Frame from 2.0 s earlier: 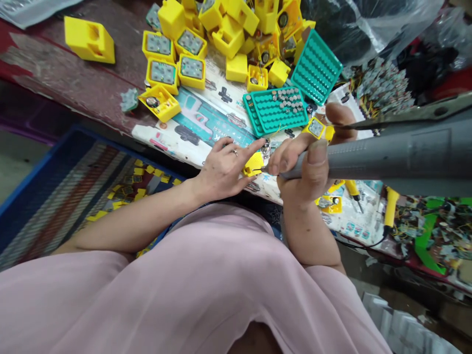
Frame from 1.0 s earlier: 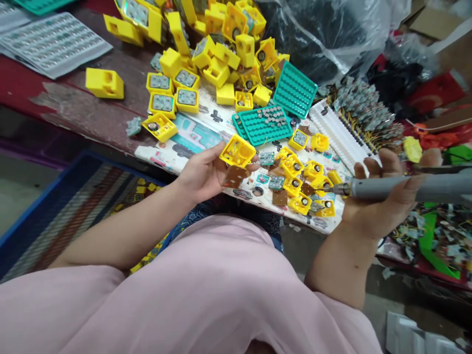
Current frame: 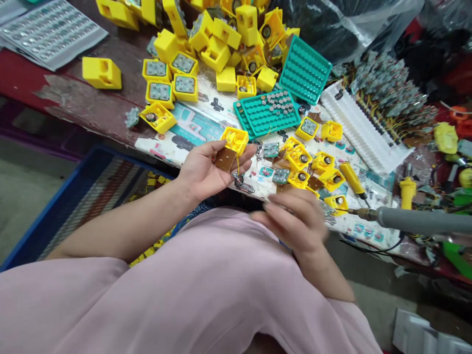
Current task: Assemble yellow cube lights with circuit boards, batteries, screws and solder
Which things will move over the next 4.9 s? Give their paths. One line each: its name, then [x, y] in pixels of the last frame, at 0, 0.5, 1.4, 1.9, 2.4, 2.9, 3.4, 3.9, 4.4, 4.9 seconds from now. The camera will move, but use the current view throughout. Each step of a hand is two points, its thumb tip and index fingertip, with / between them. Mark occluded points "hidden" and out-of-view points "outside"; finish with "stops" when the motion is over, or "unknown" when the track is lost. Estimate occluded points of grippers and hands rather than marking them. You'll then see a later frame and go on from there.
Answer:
yellow cube light housing: [235, 141] [227, 143] [229, 141] [239, 158] [239, 161] [242, 167] stops
left hand: [228, 143]/[248, 142] [230, 148]/[234, 141] [229, 161]/[231, 135] [221, 155]/[236, 147] [238, 170]/[249, 138] [245, 174]/[250, 141] [243, 174]/[249, 140] [215, 161]/[216, 154] [240, 175]/[241, 146] [236, 172]/[252, 148]

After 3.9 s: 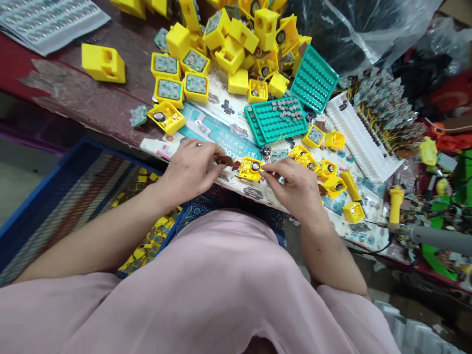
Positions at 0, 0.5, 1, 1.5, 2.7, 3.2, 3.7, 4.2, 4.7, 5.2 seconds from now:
small grey circuit board: [274, 174] [273, 170] [272, 172] [270, 170] [264, 173] [267, 174] [264, 174] [264, 174] [264, 173] [253, 172]
left hand: [226, 167]/[226, 159] [253, 182]/[257, 155] [245, 178]/[264, 156] [238, 175]/[255, 167] [249, 180]/[250, 174] [252, 186]/[250, 175] [252, 185]/[251, 176] [245, 186]/[254, 172] [244, 185]/[250, 176] [245, 185]/[245, 177]
right hand: [261, 173]/[257, 171] [267, 180]/[272, 157] [272, 185]/[275, 165] [270, 180]/[273, 161] [264, 180]/[265, 171] [272, 181]/[270, 171] [266, 179]/[265, 167] [255, 180]/[254, 175] [261, 180]/[270, 163] [257, 168]/[250, 163]

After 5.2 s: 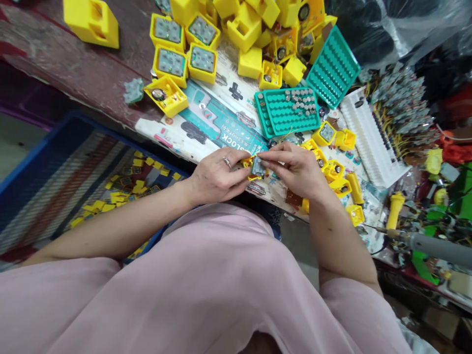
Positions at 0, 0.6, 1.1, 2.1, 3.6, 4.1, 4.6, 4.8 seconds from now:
grey electric screwdriver: [439, 249] [439, 249] [439, 249] [439, 249] hidden hidden [413, 243] [411, 209]
left hand: [248, 180]/[248, 171] [245, 179]/[254, 168] [246, 178]/[254, 169] [246, 178]/[249, 169] [246, 177]/[254, 168] [249, 177]/[262, 172] [250, 179]/[260, 172] [256, 173]/[266, 163]

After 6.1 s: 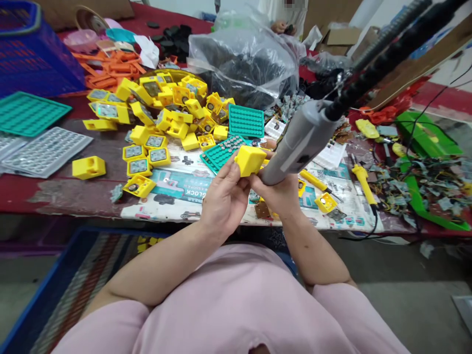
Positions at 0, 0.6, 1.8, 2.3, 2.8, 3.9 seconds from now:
grey electric screwdriver: [301, 143] [330, 176] [270, 144] [282, 147] [294, 149] [293, 163]
yellow cube light housing: [250, 160] [216, 202] [226, 206] [224, 205] [222, 206] [220, 205]
small grey circuit board: hidden [215, 200] [225, 205] [223, 205] stops
left hand: [240, 159]/[246, 153] [215, 216]/[224, 204] [223, 221]/[230, 210] [224, 207]/[226, 193] [231, 186]/[229, 191] [225, 215]/[224, 200]
right hand: [248, 175]/[261, 159] [278, 181]/[296, 154] [218, 157]/[226, 139] unknown

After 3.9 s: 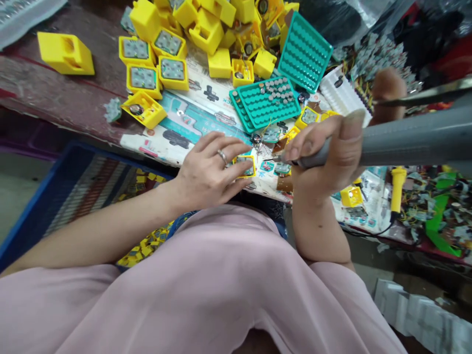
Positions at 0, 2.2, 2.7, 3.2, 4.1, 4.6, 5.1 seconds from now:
grey electric screwdriver: [391, 144] [412, 195] [410, 217] [464, 205] stops
yellow cube light housing: [246, 166] [248, 173] [246, 172] [253, 164] [213, 185] hidden hidden
yellow cube light housing: [300, 145] [300, 145] [300, 145] [300, 145] [300, 145] [309, 145] [251, 164]
left hand: [251, 180]/[254, 162] [238, 182]/[251, 176] [236, 184]/[245, 176] [247, 150]/[260, 162] [203, 195]/[222, 174] [230, 179]/[243, 158] [258, 147]/[259, 144]
right hand: [367, 101]/[321, 156] [466, 166]/[402, 198] [420, 217]/[437, 203] [306, 210]/[313, 205] [268, 183]/[271, 160] [297, 161]/[310, 128] [260, 165]/[247, 149]

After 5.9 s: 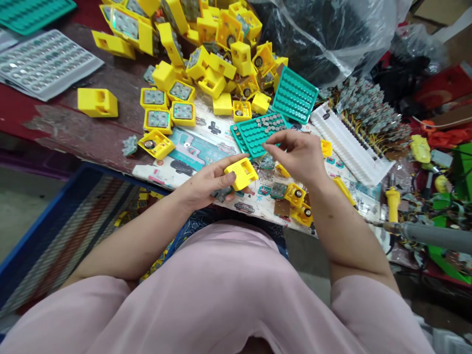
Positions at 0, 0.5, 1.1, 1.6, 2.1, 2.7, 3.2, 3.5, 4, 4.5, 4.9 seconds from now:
yellow cube light housing: [241, 174] [243, 178] [230, 164] [225, 161] [223, 159] [239, 166] [239, 170] [237, 169] [238, 168] [252, 176] [256, 180]
left hand: [242, 177]/[251, 158] [247, 176]/[256, 164] [232, 155]/[245, 154] [231, 158]/[235, 148] [232, 161]/[231, 148] [251, 168]/[244, 154] [250, 173]/[244, 160] [245, 170]/[242, 158] [250, 169]/[242, 160] [263, 181]/[258, 166] [264, 184]/[263, 172]
right hand: [264, 145]/[263, 147] [257, 182]/[249, 182] [244, 163]/[240, 161] [264, 127]/[261, 128] [261, 124]/[260, 125] [254, 167]/[247, 165] [251, 171]/[246, 170] [267, 129]/[263, 130] [266, 132]/[262, 132] [269, 175]/[263, 176] [267, 180]/[261, 179]

